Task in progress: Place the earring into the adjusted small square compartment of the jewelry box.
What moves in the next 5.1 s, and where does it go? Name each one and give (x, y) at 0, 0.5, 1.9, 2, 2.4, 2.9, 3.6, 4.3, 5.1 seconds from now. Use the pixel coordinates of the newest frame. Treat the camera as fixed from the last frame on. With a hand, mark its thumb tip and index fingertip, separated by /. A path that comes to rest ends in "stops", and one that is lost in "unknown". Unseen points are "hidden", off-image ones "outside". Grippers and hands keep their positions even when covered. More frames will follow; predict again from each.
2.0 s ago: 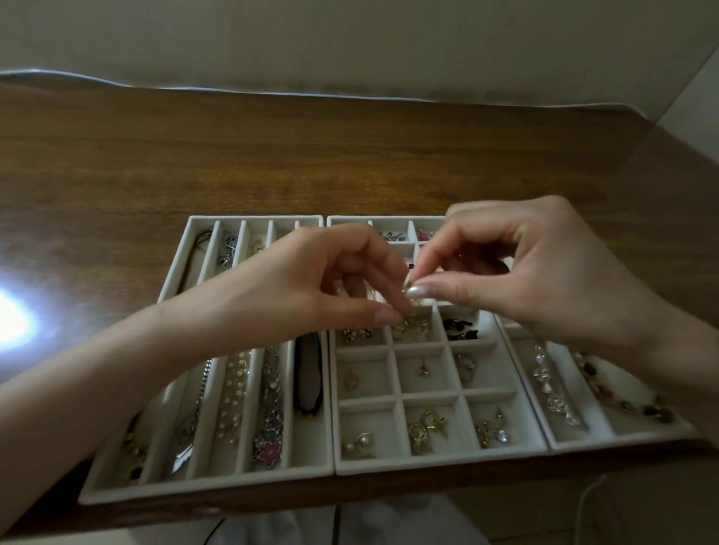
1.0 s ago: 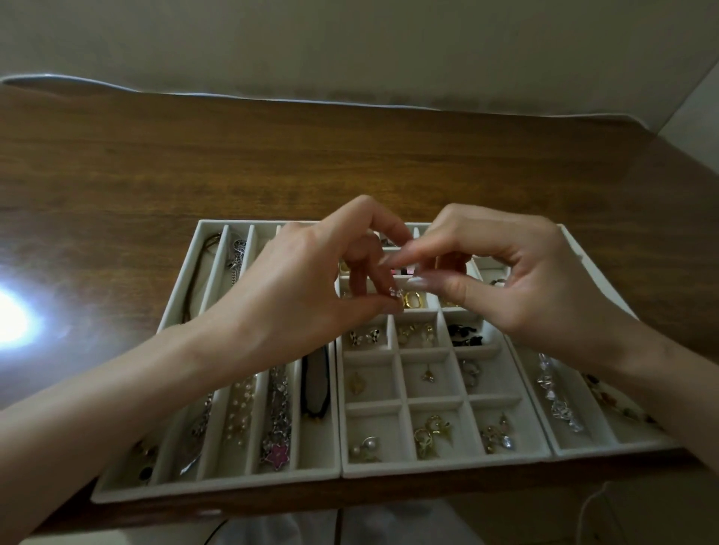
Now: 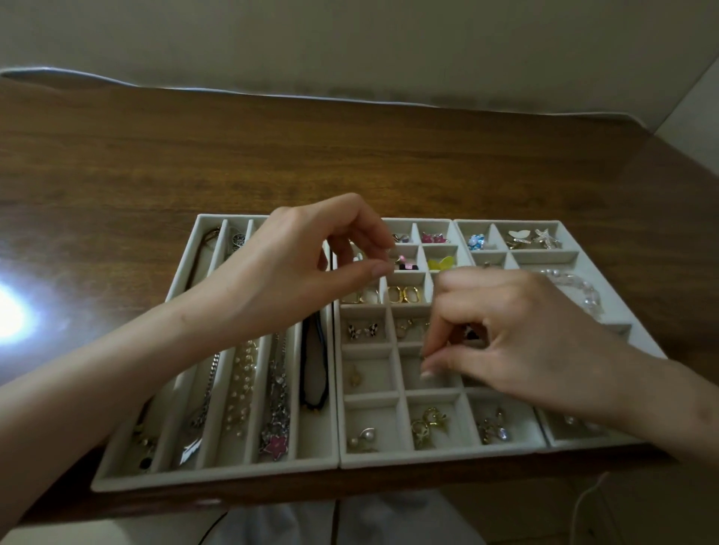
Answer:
small gold stud earring: (425, 372) (410, 376) (409, 371) (409, 371) hidden hidden hidden hidden hidden
silver hoop earrings: hidden hidden (469, 366) (469, 369) (477, 370) (476, 366) (494, 375) stops
left hand: (401, 266)/(399, 245) (394, 262)/(397, 247) (410, 306)/(419, 301) (408, 319)/(437, 323) (456, 349)/(475, 366) (458, 345)/(455, 355) (491, 357)/(482, 351) (489, 381)/(486, 376) (492, 381)/(489, 381)
right hand: (416, 378)/(432, 366) (406, 372)/(413, 370) (473, 361)/(457, 361) (477, 354)/(452, 364) (514, 357)/(503, 388) (516, 352)/(491, 378) (493, 438)/(495, 424) (499, 422)/(510, 416) (498, 431)/(496, 424)

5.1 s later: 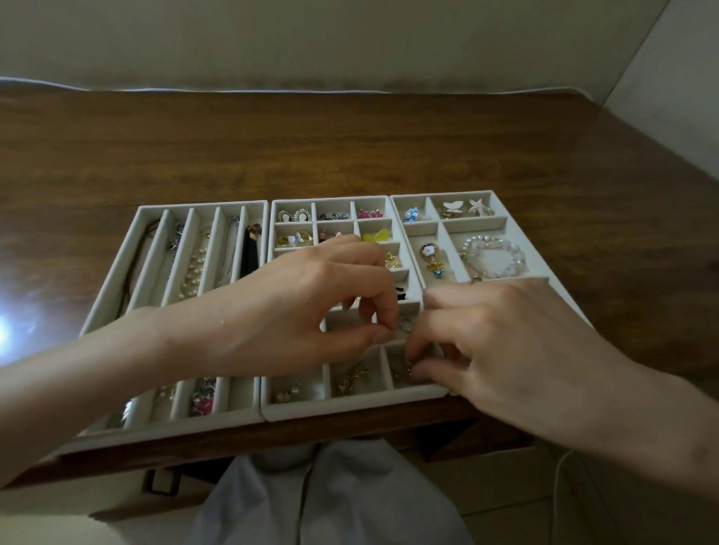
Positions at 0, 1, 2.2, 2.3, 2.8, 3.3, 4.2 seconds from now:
crystal drop earring: (411, 369) (433, 347) (462, 325) (460, 328) (429, 347) (426, 372) (417, 374)
left hand: (394, 329)/(394, 330) (400, 357)/(399, 346) (414, 341)/(423, 345) (409, 348)/(421, 354) (396, 314)/(396, 310) (391, 316)/(391, 313) (364, 322)/(365, 319)
right hand: (410, 377)/(411, 371) (421, 353)/(434, 342) (451, 333)/(463, 319) (451, 335)/(456, 319) (432, 349)/(415, 325) (423, 374)/(397, 347) (403, 364)/(402, 349)

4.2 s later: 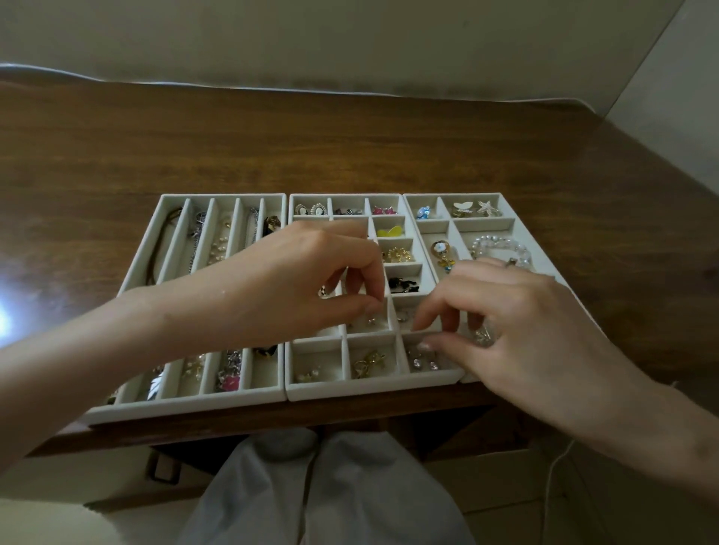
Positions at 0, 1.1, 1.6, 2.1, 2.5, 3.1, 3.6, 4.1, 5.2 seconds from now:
gold rhinestone wreath earring: (374, 360) (375, 306) (357, 287) (349, 283) (343, 279) hidden hidden hidden hidden
gold rhinestone wreath earring: (361, 367) (361, 367) (361, 367) (356, 366) (362, 329) (370, 288) (371, 277) (374, 292) (373, 302)
left hand: (385, 308)/(385, 306) (380, 338)/(383, 285) (356, 296)/(369, 267) (352, 273)/(355, 271) (362, 299)/(359, 285) (375, 308)/(376, 293) (372, 298)/(373, 291) (371, 303)/(374, 301) (367, 309)/(371, 311)
right hand: (418, 351)/(418, 335) (373, 306)/(371, 301) (384, 323)/(370, 310) (355, 372)/(350, 370) (358, 335)/(362, 331) (378, 288)/(375, 291) (380, 288)/(375, 272) (375, 300)/(352, 273) (381, 304)/(370, 287)

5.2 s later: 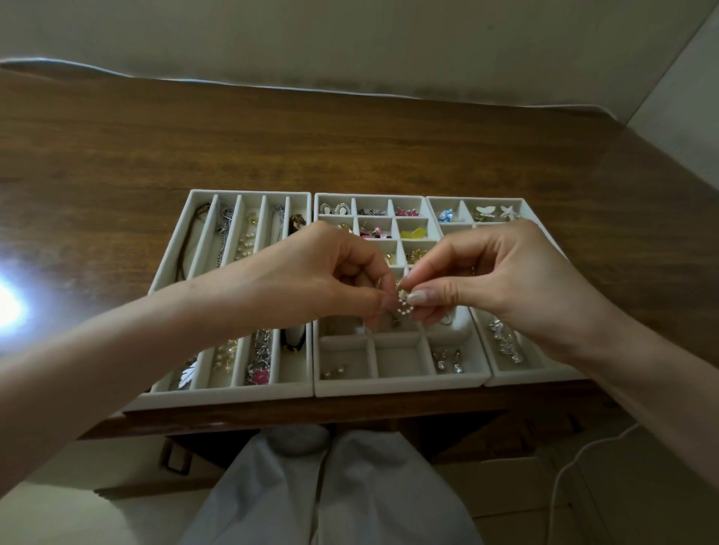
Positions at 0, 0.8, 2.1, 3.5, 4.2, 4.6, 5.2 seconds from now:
gold rhinestone wreath earring: hidden hidden hidden (381, 293) (402, 351) (406, 369) (406, 368)
gold rhinestone wreath earring: (404, 302) (398, 346) (389, 367) stops
left hand: (397, 309)/(401, 311) (377, 294)/(379, 288) (384, 289)/(382, 279) (386, 315)/(406, 253) (393, 308)/(408, 274) (390, 300)/(403, 286) (392, 296)/(404, 289)
right hand: (414, 305)/(402, 287) (403, 350)/(396, 340) (389, 364)/(394, 363) (381, 306)/(375, 294) (399, 360)/(398, 353) (394, 370)/(386, 366) (405, 366)/(399, 370)

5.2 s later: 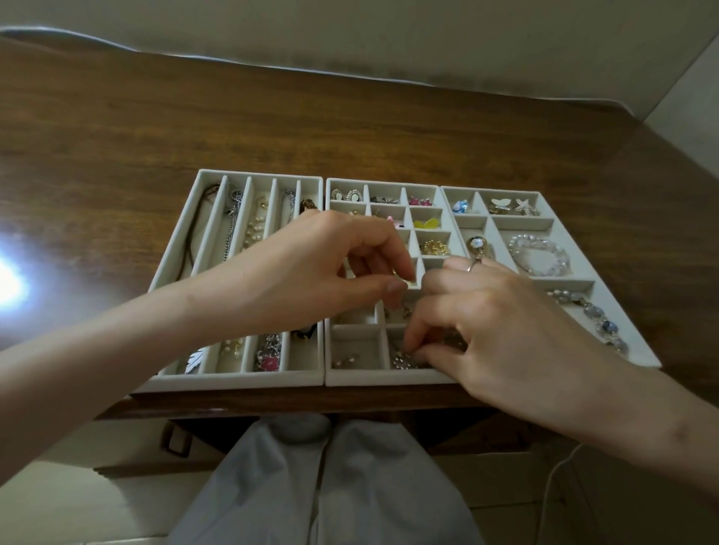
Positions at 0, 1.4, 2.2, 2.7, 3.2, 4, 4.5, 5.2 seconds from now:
pearl earring: (352, 360) hidden (350, 357) (351, 356) (351, 355) (371, 328) (388, 321) (374, 335)
pearl earring: (338, 364) (338, 364) (338, 364) (338, 364) (338, 364) (338, 364) (350, 354) (344, 360)
left hand: (409, 286)/(421, 279) (379, 338)/(413, 353) (339, 277)/(344, 280) (339, 277)/(344, 282) (343, 278)/(347, 282) (358, 328)/(360, 323) (330, 329)/(369, 353) (328, 332)/(362, 357)
right hand: (418, 358)/(411, 362) (422, 338)/(424, 339) (354, 361)/(342, 362) (360, 355)/(363, 357) (354, 356)/(346, 358) (368, 335)/(377, 328) (385, 329)/(394, 324) (372, 338)/(380, 334)

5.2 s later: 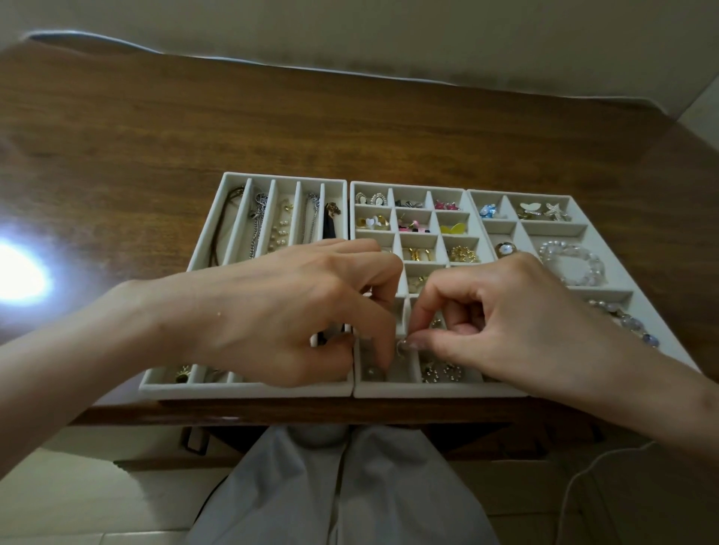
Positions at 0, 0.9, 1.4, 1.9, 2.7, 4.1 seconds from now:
white jewelry organizer trays: (404, 275) (404, 275) (404, 275) (404, 275) (402, 282) (377, 141)
pearl earring: (403, 345) (397, 356) (394, 365) (399, 366) (399, 366) hidden
left hand: (358, 343)/(391, 368) (347, 337)/(375, 362) (351, 335)/(379, 361) (370, 278)/(390, 281) (269, 256)/(236, 193) (259, 65)/(256, 101)
right hand: (402, 349)/(411, 345) (399, 352)/(392, 361) (404, 351)/(367, 363) (411, 307)/(394, 312) (568, 283)/(574, 230) (489, 118)/(499, 119)

